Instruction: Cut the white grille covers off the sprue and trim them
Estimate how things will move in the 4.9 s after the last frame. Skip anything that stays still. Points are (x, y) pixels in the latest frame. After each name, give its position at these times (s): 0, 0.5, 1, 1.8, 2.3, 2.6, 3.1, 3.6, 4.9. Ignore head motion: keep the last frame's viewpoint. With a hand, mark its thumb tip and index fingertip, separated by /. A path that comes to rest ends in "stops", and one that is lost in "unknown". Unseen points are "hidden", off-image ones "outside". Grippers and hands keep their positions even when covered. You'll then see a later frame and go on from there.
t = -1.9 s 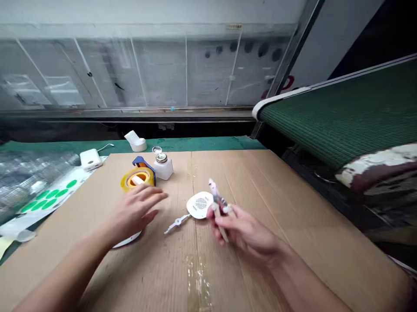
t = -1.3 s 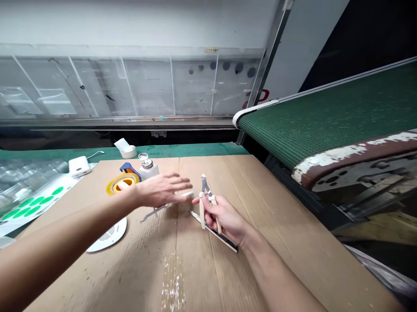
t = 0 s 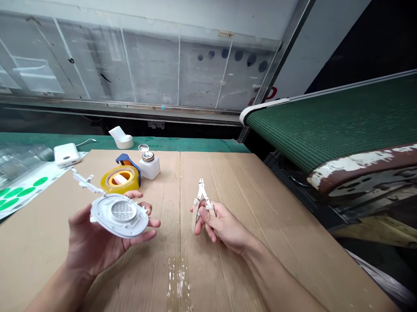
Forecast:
white grille cover: (120, 215) (136, 214) (144, 221) (149, 225) (149, 225) (149, 225) (151, 224) (109, 212) (118, 217)
white plastic sprue: (86, 182) (159, 200) (188, 220) (194, 232) (193, 231) (191, 224) (140, 251) (153, 234) (151, 273)
cream-handled flush cutters: (203, 201) (184, 241) (183, 256) (184, 261) (183, 258) (182, 257) (186, 237) (184, 236) (181, 227)
left hand: (91, 199)/(138, 195) (150, 224)/(145, 193) (158, 241)/(152, 203) (162, 245)/(156, 207) (161, 244)/(157, 207) (162, 244)/(157, 207) (162, 242)/(157, 208) (98, 194)/(139, 187) (116, 195)/(153, 197)
right hand: (196, 204)/(192, 214) (175, 257)/(165, 243) (167, 264)/(166, 261) (170, 273)/(165, 265) (173, 266)/(167, 266) (170, 263)/(168, 268) (171, 239)/(173, 252) (177, 242)/(180, 225) (169, 273)/(155, 278)

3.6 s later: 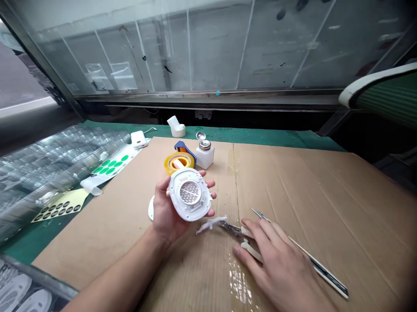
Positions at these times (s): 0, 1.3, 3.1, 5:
white grille cover: (190, 194) (197, 201) hidden (258, 232)
white plastic sprue: (212, 224) (212, 263) hidden hidden
white sponge block: (178, 164) (178, 164) (178, 164) (215, 136)
left hand: (173, 174)/(205, 174) (182, 177)/(218, 187) (271, 292)/(274, 260) (251, 244)/(270, 249)
right hand: (240, 242)/(242, 224) (236, 273)/(221, 271) (182, 165)/(185, 166) (204, 138)/(207, 135)

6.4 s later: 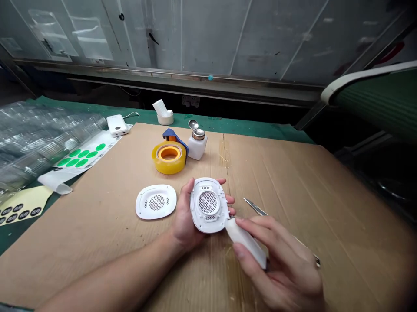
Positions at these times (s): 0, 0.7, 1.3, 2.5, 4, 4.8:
white grille cover: (208, 205) (210, 210) (212, 210) (220, 212) hidden hidden
white grille cover: (156, 202) (156, 202) (156, 202) (156, 202) (201, 208) (203, 218)
white sponge block: (246, 242) (227, 249) (236, 248) (234, 245) (269, 228) (258, 236)
left hand: (193, 178)/(225, 181) (196, 184)/(217, 187) (201, 187)/(217, 189) (211, 191)/(223, 193) (194, 180)/(219, 176) (194, 188)/(230, 189)
right hand: (241, 245)/(236, 225) (224, 244)/(214, 234) (231, 241)/(221, 232) (233, 238)/(221, 234) (263, 229)/(268, 210) (257, 237)/(256, 221)

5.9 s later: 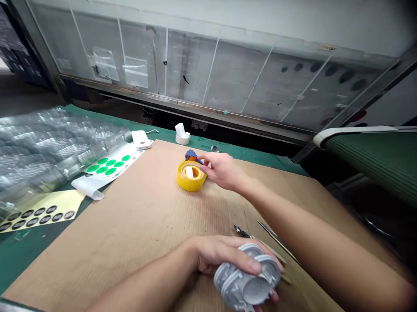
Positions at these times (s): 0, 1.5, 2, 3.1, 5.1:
white grille cover: (253, 283) (264, 279) (258, 286) (262, 287) hidden
slim utility knife: (279, 242) (308, 264) (307, 263) (299, 263) (320, 278)
left hand: (259, 273)/(288, 277) (253, 242)/(289, 293) (250, 253)/(294, 303) (258, 248)/(288, 310) unknown
right hand: (199, 170)/(200, 164) (289, 277)/(289, 278) (286, 274)/(292, 280) (284, 278)/(288, 279) (293, 275)/(299, 297)

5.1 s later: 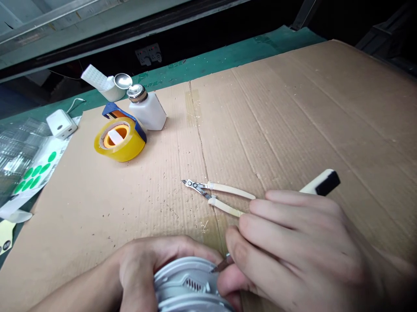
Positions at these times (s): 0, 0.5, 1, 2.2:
right hand: (225, 240)/(241, 257) (234, 233)/(247, 265) (225, 231)/(248, 260) (219, 240)/(250, 267)

